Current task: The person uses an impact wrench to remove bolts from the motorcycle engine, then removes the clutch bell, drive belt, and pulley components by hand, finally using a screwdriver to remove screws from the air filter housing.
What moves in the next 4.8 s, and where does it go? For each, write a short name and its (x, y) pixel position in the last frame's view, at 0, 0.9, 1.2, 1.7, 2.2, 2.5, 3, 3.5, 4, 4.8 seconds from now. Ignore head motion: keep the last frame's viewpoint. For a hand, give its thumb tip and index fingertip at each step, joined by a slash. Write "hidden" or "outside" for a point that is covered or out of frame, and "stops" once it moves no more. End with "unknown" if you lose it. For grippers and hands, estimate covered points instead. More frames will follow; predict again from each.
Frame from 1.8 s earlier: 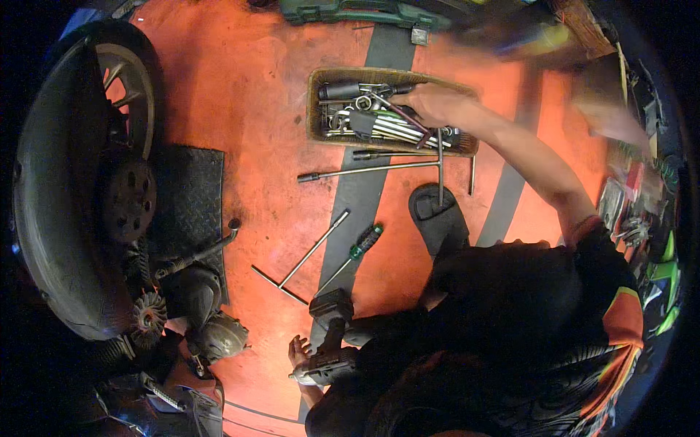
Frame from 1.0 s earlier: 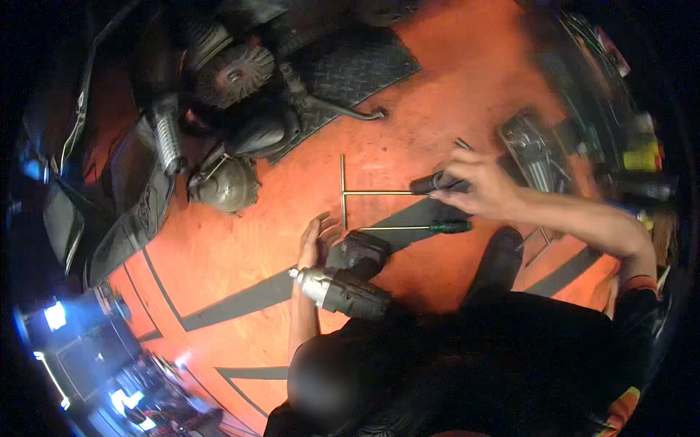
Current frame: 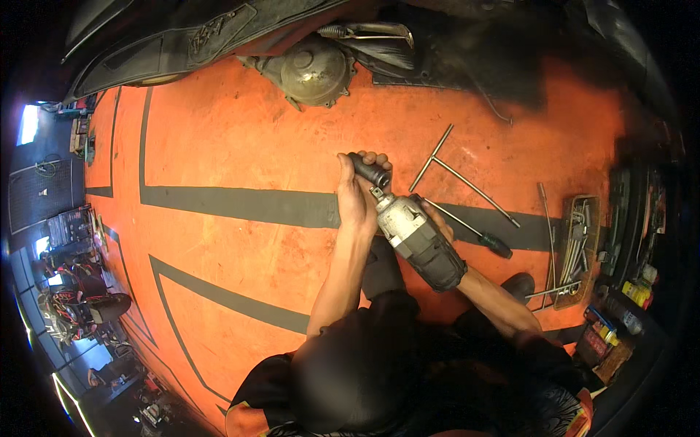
cordless impact wrench: (421, 240) (478, 186) (491, 197) (489, 91) (496, 76) (502, 81) (497, 88) (495, 101) (496, 120) (428, 265)
slim deep impact socket: (369, 170) (403, 123) (417, 108) (467, 12) (469, 3) (469, 2) (468, 5) (465, 13) (459, 32) (368, 209)
left hand: (335, 155)/(362, 156) (387, 106)/(415, 125) (408, 74)/(437, 119) (462, 10)/(485, 35) (476, 4)/(477, 13) (480, 10)/(475, 15) (481, 11)/(472, 15) outside/(474, 1) (437, 10)/(468, 21) (362, 169)/(350, 191)
right hand: (404, 233)/(418, 202) (456, 216)/(435, 193) (440, 214)/(447, 178) (438, 95)/(485, 75) (445, 93)/(479, 72) (454, 94)/(504, 69) (450, 89)/(496, 73) (447, 101)/(498, 78) (465, 115)/(493, 95) (411, 266)/(416, 232)

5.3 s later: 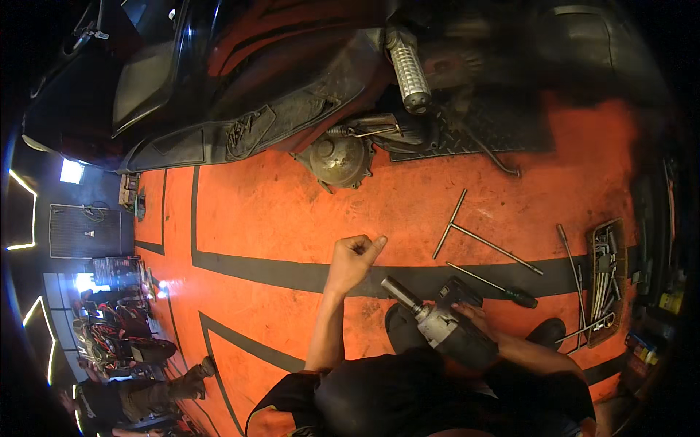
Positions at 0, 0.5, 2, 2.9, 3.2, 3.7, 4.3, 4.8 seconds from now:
finned silver pulley face: hidden hidden (447, 73) (428, 231) (432, 240) (432, 241) (400, 235) (335, 232)
left hand: (382, 237)/(369, 261) (232, 124)/(238, 120) (315, 228)/(316, 220) (414, 236)/(418, 223) (417, 238)/(423, 230) (409, 232)/(420, 231) (370, 234)/(379, 246) (320, 242)/(323, 228)
right hand: (447, 331)/(448, 300) (442, 342)/(446, 303) (449, 76)/(454, 60) (466, 214)/(453, 210) (461, 219)/(440, 221) (454, 224)/(444, 223) (453, 236)/(446, 234) (463, 248)/(457, 245)

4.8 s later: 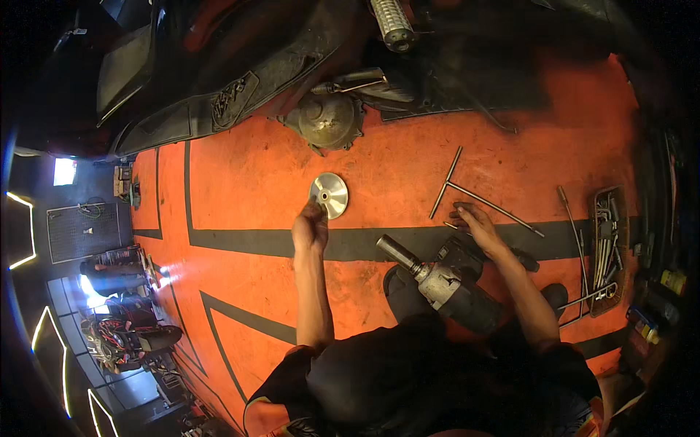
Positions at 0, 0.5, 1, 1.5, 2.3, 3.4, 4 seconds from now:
thick black impact socket: hidden hidden (610, 206) (610, 206) (610, 206) (603, 226) (538, 237)
left hand: (313, 206)/(315, 193) (265, 62)/(258, 54) (245, 61)/(235, 60) (242, 78)/(238, 73) (240, 82)/(238, 78) (248, 83)/(248, 81) (420, 291)/(431, 254)
right hand: (460, 208)/(455, 205) (462, 207)/(454, 207) (469, 255)/(471, 244) (603, 301)/(610, 291) (604, 274)/(609, 279) (623, 217)/(618, 227) (542, 245)/(534, 229)

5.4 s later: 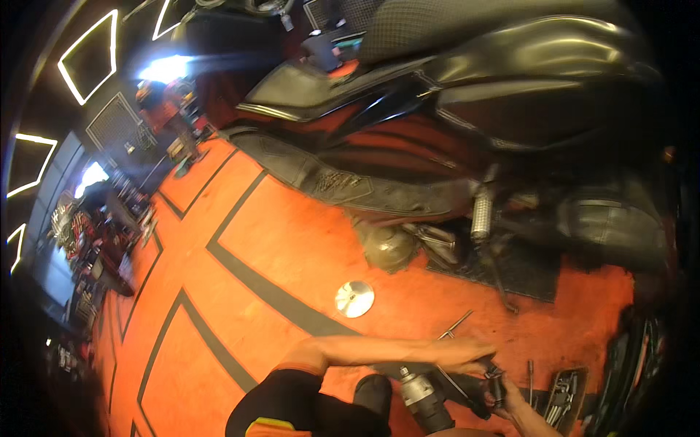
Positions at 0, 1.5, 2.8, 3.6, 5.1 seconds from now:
cordless impact wrench: (428, 401) (428, 401) (415, 381) (543, 357) (575, 340)
thick black impact socket: (495, 387) (453, 324) (378, 340) (542, 279) (552, 268)
left hand: (481, 375)/(486, 359) (456, 309)/(457, 316) (382, 311)/(385, 323) (561, 297)/(557, 313) (582, 231)/(591, 235)
right hand: (504, 370)/(488, 371) (467, 336)/(464, 314) (397, 391)/(418, 359) (511, 347)/(513, 344) (535, 338)/(535, 332)

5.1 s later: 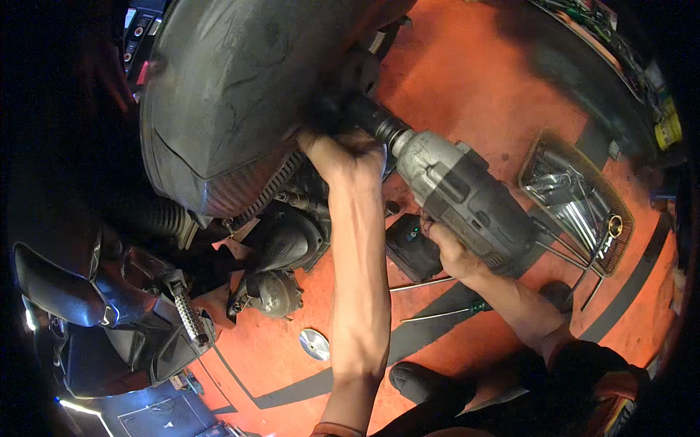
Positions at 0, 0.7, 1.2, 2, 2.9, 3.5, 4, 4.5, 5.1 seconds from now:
cordless impact wrench: (465, 201) (458, 200) (422, 345) (432, 404) (448, 397) (448, 400) (445, 400) (456, 387) (451, 395)
thick black impact socket: (374, 119) (374, 119) (331, 307) (344, 346) (357, 351) (357, 360) (346, 367) (369, 375) (369, 375)
small steel nut: hidden hidden hidden hidden hidden hidden (412, 416) (412, 416) (373, 403)
left hand: (289, 98)/(319, 69) (326, 101)/(368, 97) (306, 261)/(320, 272) (350, 333)/(357, 329) (357, 342)/(360, 346) (368, 345)/(358, 350) (350, 358)/(350, 361) (408, 387)/(388, 387) (378, 396)/(374, 396)
right hand: (431, 226)/(424, 222) (436, 216)/(434, 198) (400, 345)/(386, 315) (460, 384)/(434, 371) (465, 362)/(450, 363) (467, 358)/(450, 362) (468, 357)/(451, 360) (480, 331)/(468, 337) (486, 345)/(465, 353)

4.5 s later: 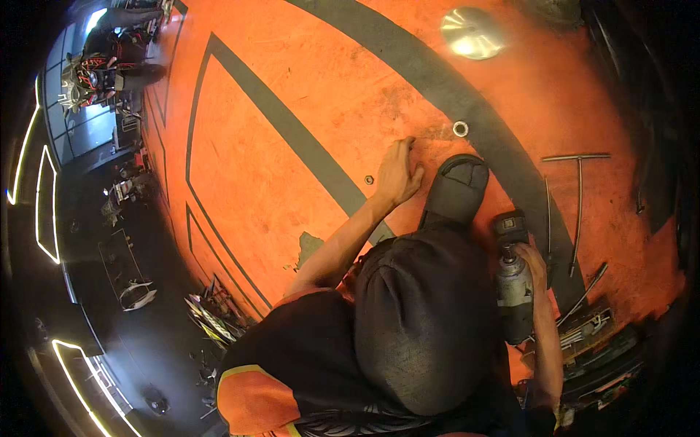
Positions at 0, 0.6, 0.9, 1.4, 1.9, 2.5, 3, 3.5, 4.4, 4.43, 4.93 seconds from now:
dark perforated clutch bell: hidden hidden hidden hidden hidden (636, 331) (647, 348) (623, 259) (608, 241) (608, 242) (616, 241)
small steel nut: (369, 179) (380, 126) hidden hidden hidden hidden hidden hidden hidden hidden hidden
left hand: (421, 168)/(412, 139) (391, 128)/(386, 121) unknown
right hand: (515, 259)/(512, 248) (500, 266)/(499, 250) (497, 271)/(500, 244) (631, 286)/(629, 277) unknown

